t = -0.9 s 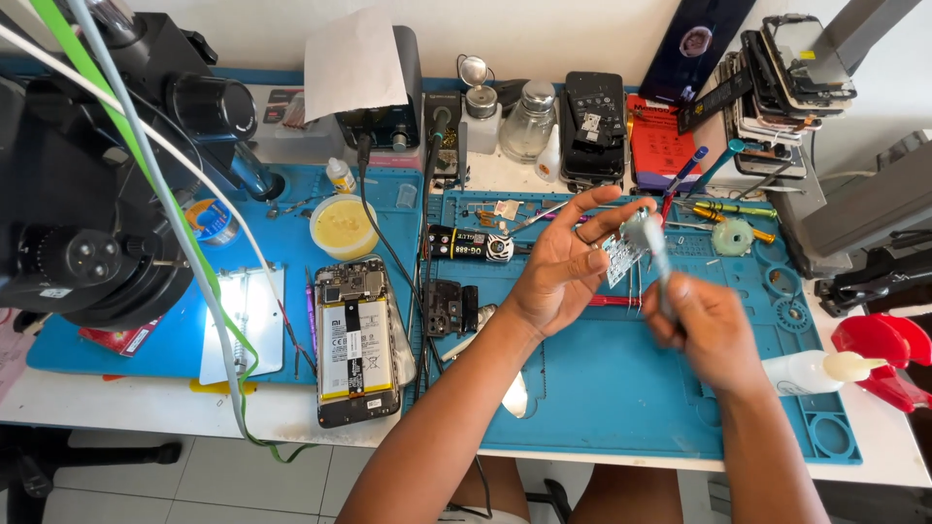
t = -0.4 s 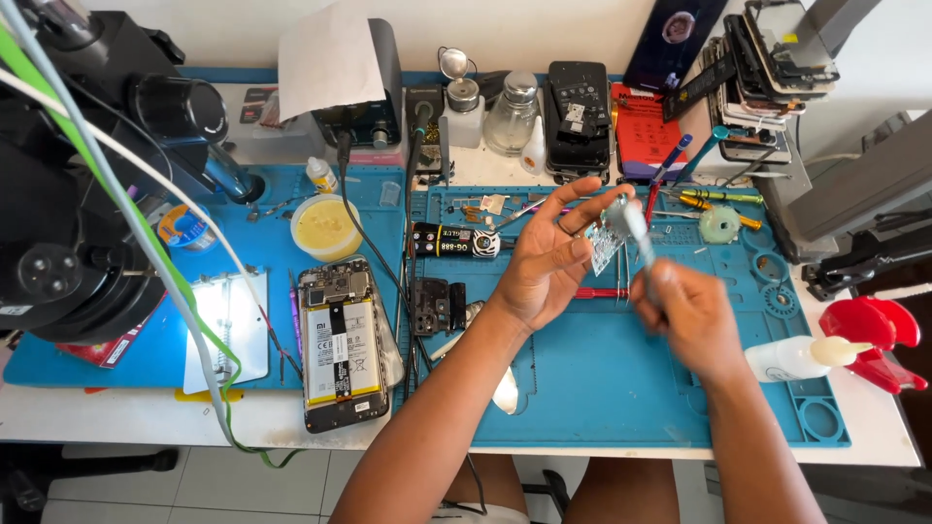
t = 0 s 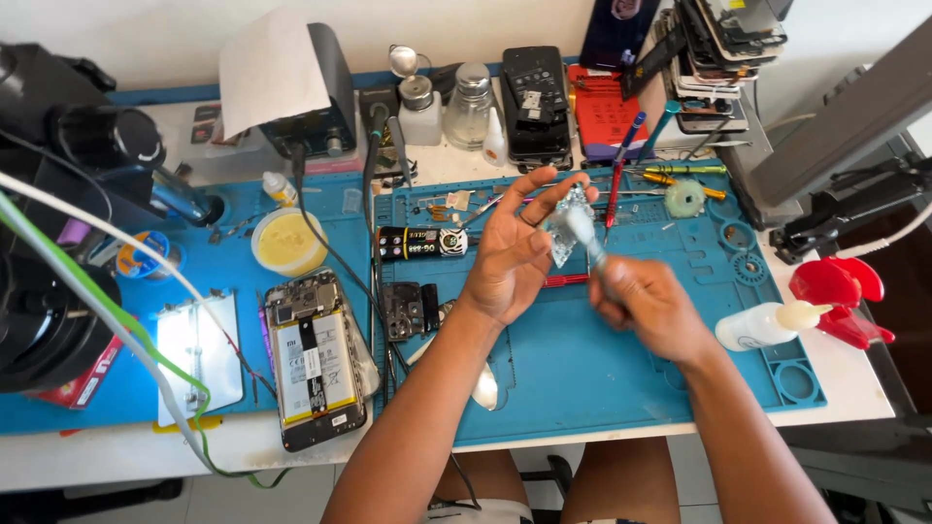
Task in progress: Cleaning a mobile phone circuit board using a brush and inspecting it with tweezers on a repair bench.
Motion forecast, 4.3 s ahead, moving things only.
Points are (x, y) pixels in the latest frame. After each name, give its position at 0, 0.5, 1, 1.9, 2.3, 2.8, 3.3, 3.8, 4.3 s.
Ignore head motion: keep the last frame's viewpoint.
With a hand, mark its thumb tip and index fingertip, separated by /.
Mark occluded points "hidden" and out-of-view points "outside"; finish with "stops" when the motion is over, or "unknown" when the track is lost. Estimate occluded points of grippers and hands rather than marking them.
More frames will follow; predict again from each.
small phone circuit board: (565, 227) (561, 224) (560, 222) (565, 221) (553, 219) (547, 218) (563, 221) stops
light blue toothbrush: (599, 258) (600, 243) (606, 233) (585, 266) (605, 239) (609, 237) (611, 235) (610, 234) (601, 243)
left hand: (551, 236)/(553, 167) (544, 230)/(545, 169) (536, 227)/(538, 176) (533, 227)/(549, 171) (527, 224)/(541, 171) (510, 222)/(537, 173) (537, 226)/(545, 174) (540, 229)/(538, 173) (547, 232)/(549, 171)
right hand: (609, 262)/(595, 304) (610, 252)/(595, 293) (620, 243)/(601, 280) (599, 270)/(586, 314) (615, 250)/(601, 285) (620, 244)/(605, 282) (628, 237)/(607, 282) (626, 239)/(605, 283) (615, 250)/(597, 291)

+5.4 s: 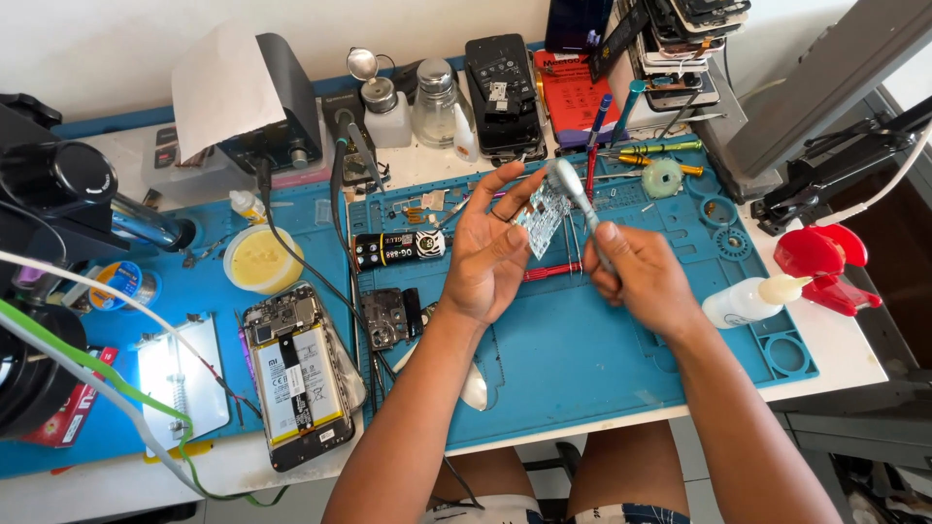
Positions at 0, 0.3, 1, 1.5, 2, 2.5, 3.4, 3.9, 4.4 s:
small phone circuit board: (543, 215) (534, 214) (534, 212) (532, 212) (521, 211) (526, 212) (523, 205) (524, 208) (557, 220)
light blue toothbrush: (591, 220) (587, 221) (564, 260) (565, 264) (574, 242) (588, 224) (564, 266) (586, 225) (608, 215)
left hand: (521, 231)/(515, 170) (509, 229)/(506, 168) (505, 225)/(508, 161) (506, 226)/(509, 164) (501, 222)/(504, 163) (500, 225)/(502, 167) (492, 221)/(501, 163) (498, 219)/(502, 164) (547, 215)/(543, 188)
right hand: (607, 224)/(587, 269) (602, 228)/(583, 270) (577, 258)/(575, 308) (579, 264)/(576, 313) (589, 248)/(579, 295) (600, 228)/(585, 274) (576, 266)/(576, 315) (599, 230)/(586, 275) (561, 265)/(586, 245)

